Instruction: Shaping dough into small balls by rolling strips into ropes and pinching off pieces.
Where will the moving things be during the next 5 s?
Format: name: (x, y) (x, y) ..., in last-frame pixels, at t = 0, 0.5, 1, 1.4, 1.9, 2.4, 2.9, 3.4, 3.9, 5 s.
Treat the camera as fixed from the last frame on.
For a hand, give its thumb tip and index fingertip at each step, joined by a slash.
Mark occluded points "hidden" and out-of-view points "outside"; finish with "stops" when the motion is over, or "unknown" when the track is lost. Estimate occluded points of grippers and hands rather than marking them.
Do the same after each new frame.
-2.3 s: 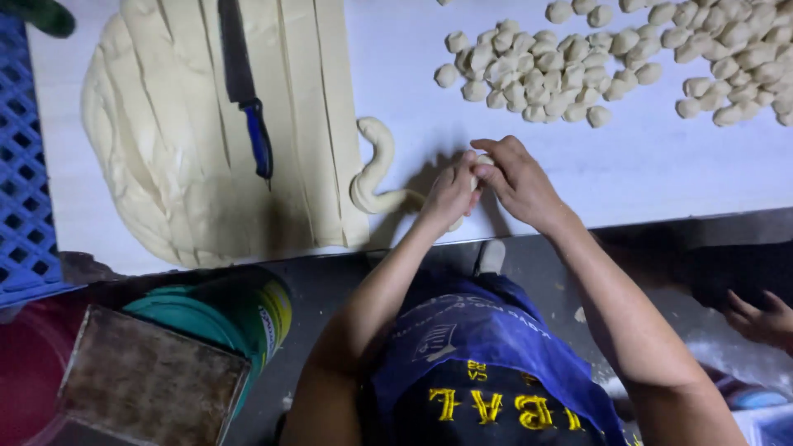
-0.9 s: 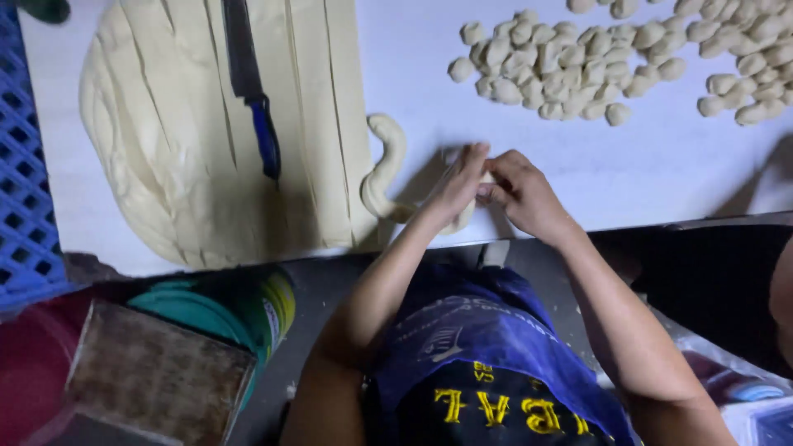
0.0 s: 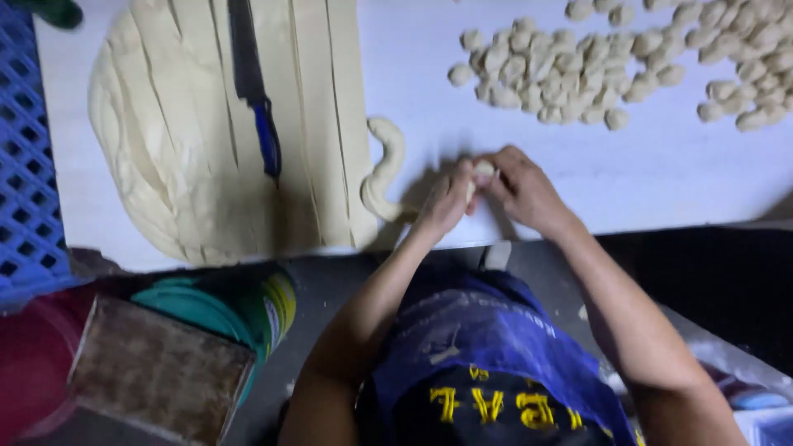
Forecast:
short dough rope: (389, 208) (393, 225) (394, 217) (405, 209) (410, 213) (410, 209) (413, 198) (422, 191) (421, 184) (443, 178)
left hand: (464, 168)/(475, 194) (470, 180)/(473, 182) (471, 178)/(474, 202) (452, 150)/(465, 165) (492, 199)/(494, 216) (462, 167)/(475, 196) (463, 168)/(475, 175) (481, 161)/(486, 195) (459, 147)/(480, 173) (489, 148)/(494, 185)
right hand: (480, 188)/(475, 167) (486, 169)/(492, 127) (485, 153)/(478, 166) (457, 199)/(454, 169) (489, 133)/(494, 142) (467, 177)/(469, 159) (483, 168)/(500, 125) (496, 140)/(491, 156) (465, 177)/(468, 154) (508, 146)/(502, 155)

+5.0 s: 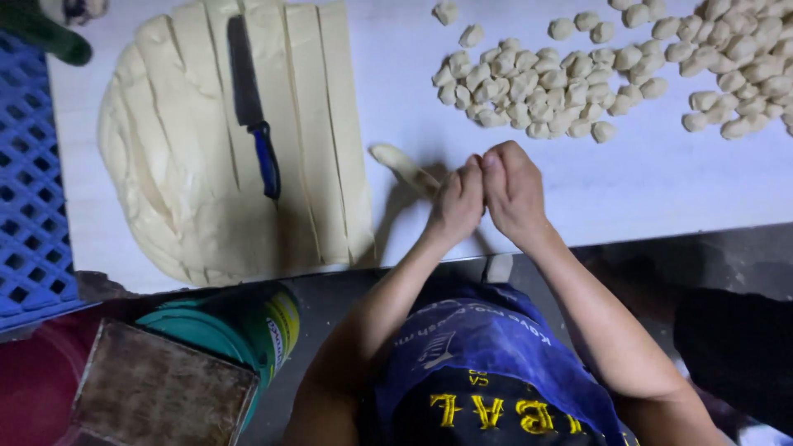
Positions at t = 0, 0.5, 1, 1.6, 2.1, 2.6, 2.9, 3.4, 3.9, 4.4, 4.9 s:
short dough rope: (431, 188) (437, 204) (452, 213) (451, 204) (473, 218) (520, 210) (477, 221) (519, 230) (526, 194) (503, 224) (530, 210)
left hand: (474, 158)/(482, 194) (476, 153)/(484, 162) (514, 200)/(512, 218) (502, 172)/(507, 206) (508, 151)/(506, 171) (537, 200)/(538, 219) (516, 160)/(517, 178) (547, 202)/(548, 217) (530, 172)/(533, 194) (580, 232)/(570, 239) (555, 161)/(554, 195)
right hand: (491, 157)/(487, 164) (470, 196)/(472, 175) (523, 137)/(534, 145) (514, 179)/(507, 177) (507, 197)/(519, 153) (551, 154)/(545, 170) (529, 192)/(549, 152) (568, 159)/(559, 177) (533, 194)/(537, 173) (603, 156)/(621, 156) (564, 176)/(561, 158)

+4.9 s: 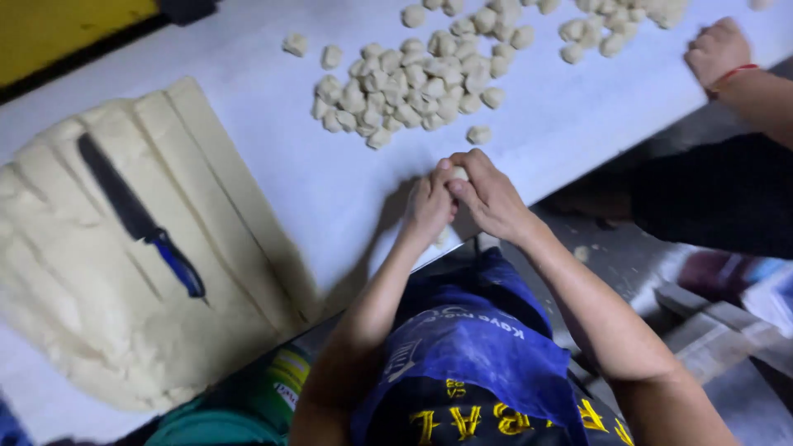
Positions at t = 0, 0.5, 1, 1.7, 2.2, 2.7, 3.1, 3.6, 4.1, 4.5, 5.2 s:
short dough rope: (449, 211) (388, 218) (337, 224) (337, 224) (337, 224) (337, 224) (337, 224) (337, 224) (337, 224) (378, 217) (467, 202)
bunch of dough balls: (404, 89) (404, 89) (404, 89) (430, 96) (503, 3) outside stops
left hand: (446, 161)/(463, 189) (494, 152)/(489, 175) (306, 117)/(308, 107) (379, 63)/(353, 53) outside (327, 67)/(290, 46) (385, 31)/(363, 5) (594, 6)/outside (438, 124)/(424, 102) (378, 203)/(350, 178) (480, 195)/(477, 199)
right hand: (457, 176)/(451, 156) (516, 110)/(513, 95) (483, 142)/(490, 130) (475, 60)/(491, 58) outside (487, 123)/(495, 74) (484, 145)/(482, 125) (552, 64)/(565, 36) (617, 40)/outside (406, 155)/(398, 142) (496, 198)/(491, 169)

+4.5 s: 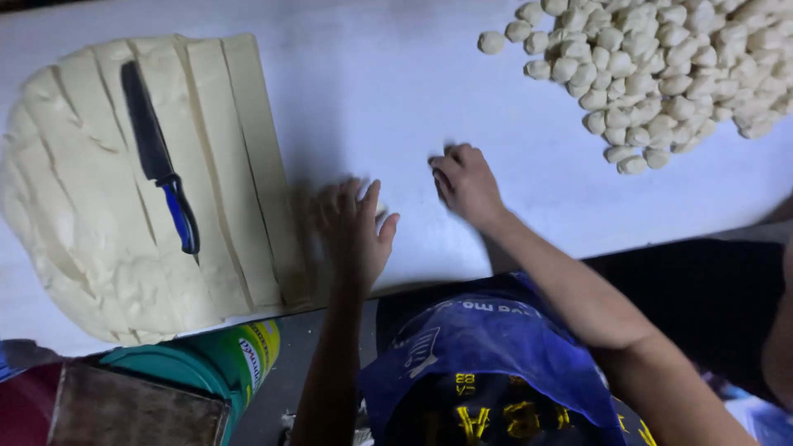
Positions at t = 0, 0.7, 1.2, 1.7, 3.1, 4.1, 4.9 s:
short dough rope: (391, 229) (482, 248) (458, 313) (363, 315) (403, 283) (411, 253) (404, 251)
small dough ball: hidden hidden hidden hidden (409, 264) (439, 167) (439, 167)
small dough ball: hidden hidden hidden hidden hidden (413, 246) (476, 162)
left hand: (395, 216)/(376, 185) (497, 255)/(492, 254) (492, 283)/(480, 271) (340, 260)/(362, 284) (383, 262)/(392, 304) (397, 246)/(406, 287) (389, 236)/(407, 257)
right hand: (439, 177)/(436, 163) (512, 262)/(518, 233) (493, 323)/(502, 284) (345, 277)/(349, 270) (385, 288)/(388, 257) (402, 268)/(398, 244) (389, 274)/(398, 243)

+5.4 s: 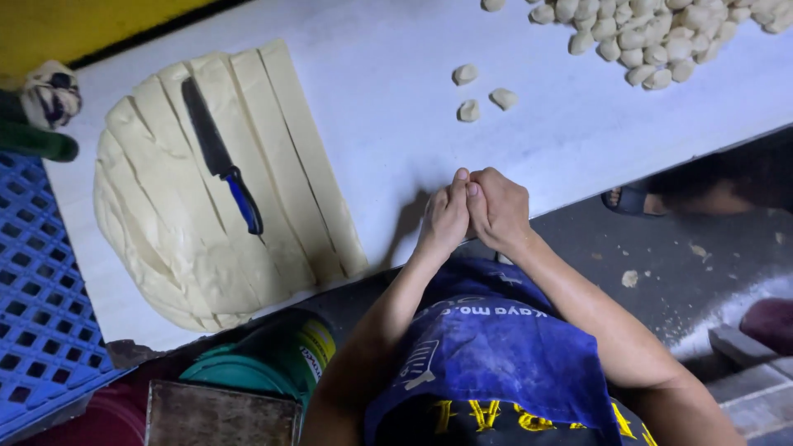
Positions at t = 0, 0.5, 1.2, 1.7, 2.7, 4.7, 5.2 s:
long dough strip: (313, 159) (313, 159) (313, 159) (313, 159) (313, 159) (314, 185) (331, 239)
small dough ball: hidden hidden hidden hidden (517, 140) (515, 71) (515, 71)
left hand: (462, 165)/(474, 194) (480, 171)/(489, 203) (458, 193)/(473, 215) (437, 188)/(468, 202) (436, 197)/(424, 206) (301, 65)/(292, 62) (313, 162)/(330, 121)
right hand: (473, 185)/(464, 181) (498, 160)/(491, 179) (459, 208)/(465, 176) (454, 201)/(452, 202) (509, 146)/(507, 132) (313, 193)/(317, 159) (336, 213)/(328, 195)

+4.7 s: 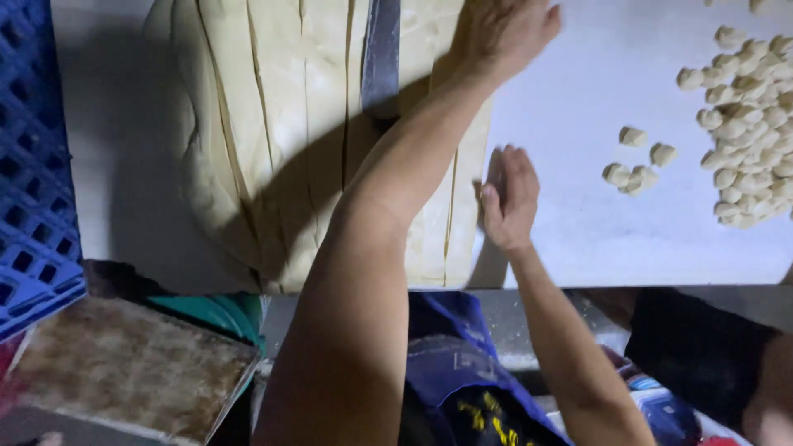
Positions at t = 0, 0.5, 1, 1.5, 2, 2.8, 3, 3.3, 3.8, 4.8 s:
long dough strip: (468, 167) (513, 263) (646, 279) (627, 243) (615, 242) (610, 237) (618, 248) (618, 234) (532, 228) (530, 246)
left hand: (556, 31)/(541, 15) outside (623, 318)/(579, 278) (570, 194)/(566, 159) (555, 210)/(554, 179) (563, 219)/(581, 187) (606, 272)/(639, 231) (639, 262)/(617, 236) (590, 243)/(602, 216) (596, 288)/(606, 257)
right hand: (485, 187)/(506, 149) (474, 208)/(470, 182) (696, 324)/(685, 287) (561, 218)/(557, 188) (558, 228)/(559, 197) (575, 247)/(595, 217) (617, 274)/(640, 239) (647, 254)/(643, 242) (589, 253)/(590, 226) (608, 304)/(616, 264)

